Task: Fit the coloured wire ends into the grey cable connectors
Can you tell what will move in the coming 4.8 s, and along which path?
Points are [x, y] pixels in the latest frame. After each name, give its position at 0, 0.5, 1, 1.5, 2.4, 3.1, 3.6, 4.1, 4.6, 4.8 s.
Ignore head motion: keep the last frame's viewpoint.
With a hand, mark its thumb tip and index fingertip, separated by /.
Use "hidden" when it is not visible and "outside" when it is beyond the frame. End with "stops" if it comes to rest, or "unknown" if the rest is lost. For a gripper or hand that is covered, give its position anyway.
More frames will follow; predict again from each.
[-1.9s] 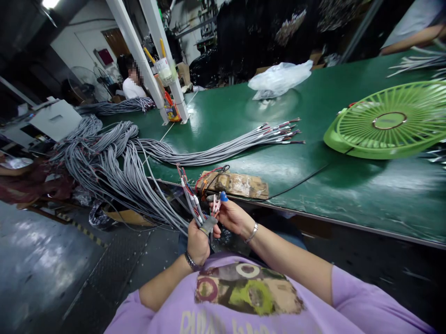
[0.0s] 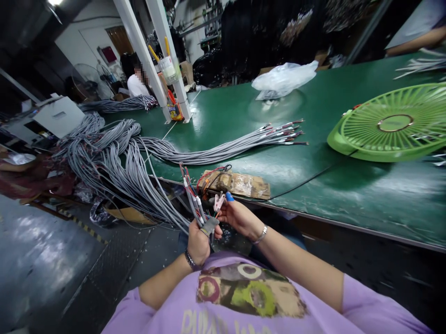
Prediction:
bunch of grey cables with coloured wire ends: [198, 211] [201, 209] [198, 211] [200, 208] [201, 208] [207, 215] [201, 213] stops
left hand: [215, 218]/[216, 224] [217, 216]/[217, 223] [214, 218]/[216, 224] [215, 214]/[217, 218] [216, 216]/[217, 221] [222, 227]/[222, 236] [216, 221]/[218, 230] [216, 223]/[218, 231] stops
right hand: [224, 195]/[218, 206] [225, 193]/[215, 204] [223, 194]/[218, 204] [225, 193]/[214, 204] [229, 192]/[218, 204] [221, 223]/[224, 228] [219, 219]/[222, 224] [219, 220]/[219, 218] stops

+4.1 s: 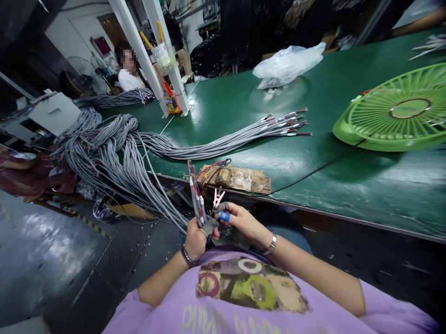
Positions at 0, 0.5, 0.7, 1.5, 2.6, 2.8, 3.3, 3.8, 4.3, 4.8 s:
bunch of grey cables with coloured wire ends: [199, 210] [202, 211] [202, 210] [197, 204] [196, 204] [196, 204] [197, 206] [208, 212] [196, 209] [199, 203]
left hand: [215, 219]/[217, 227] [216, 222]/[217, 227] [216, 221]/[216, 230] [214, 211]/[215, 216] [213, 211]/[216, 216] [213, 211]/[215, 215] [214, 212]/[215, 219] [222, 225]/[219, 231] [212, 218]/[214, 226] [215, 212]/[216, 218]
right hand: [217, 216]/[218, 214] [213, 214]/[219, 213] [214, 215]/[220, 213] [222, 189]/[213, 196] [222, 189]/[214, 196] [221, 190]/[215, 195] [224, 189]/[217, 198] [217, 220]/[219, 221] [221, 211]/[224, 214] [222, 192]/[220, 203]

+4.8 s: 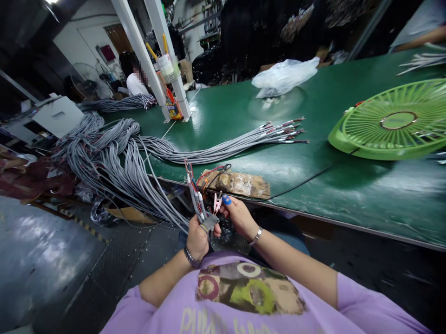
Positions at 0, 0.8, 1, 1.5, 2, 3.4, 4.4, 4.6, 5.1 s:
bunch of grey cables with coloured wire ends: [199, 207] [196, 211] [196, 209] [199, 210] [196, 212] [196, 206] [211, 220] [215, 222] [184, 212]
left hand: [216, 215]/[216, 222] [212, 219]/[213, 225] [213, 216]/[213, 222] [215, 215]/[215, 221] [211, 218]/[211, 222] [214, 217]/[212, 216] [222, 239]/[223, 234] [225, 250]/[226, 243] [204, 219]/[206, 217]
right hand: [222, 196]/[220, 207] [222, 197]/[216, 203] [222, 196]/[215, 201] [221, 196]/[215, 200] [217, 220]/[221, 222] [224, 191]/[211, 200] [222, 226]/[220, 226] [219, 230]/[219, 230] [212, 238]/[216, 238]

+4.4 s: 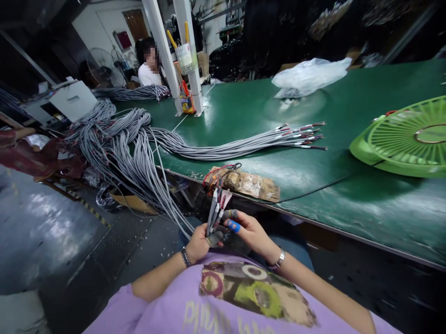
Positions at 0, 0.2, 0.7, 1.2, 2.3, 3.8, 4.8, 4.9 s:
bunch of grey cables with coloured wire ends: [215, 216] [219, 219] [190, 205] [206, 206] [202, 209] [200, 208] [209, 203] [209, 203]
left hand: [225, 235]/[225, 231] [227, 246]/[228, 240] [209, 214]/[211, 213] [223, 222]/[220, 215] [219, 217]/[216, 221] [217, 217]/[215, 223] [226, 215]/[220, 222] [226, 215]/[221, 223]
right hand: [227, 223]/[224, 223] [223, 227]/[223, 227] [215, 234]/[218, 234] [214, 231]/[220, 230] [221, 219]/[224, 222] [220, 220]/[225, 223] [230, 191]/[222, 198] [230, 191]/[222, 198]

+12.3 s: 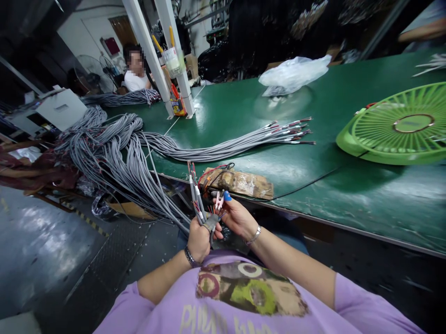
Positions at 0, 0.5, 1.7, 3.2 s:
left hand: [217, 214]/[216, 221] [214, 219]/[214, 226] [213, 218]/[212, 224] [219, 224]/[218, 229]
right hand: [224, 191]/[218, 197] [223, 211]/[218, 216] [227, 208]/[225, 218] [219, 221]/[223, 224]

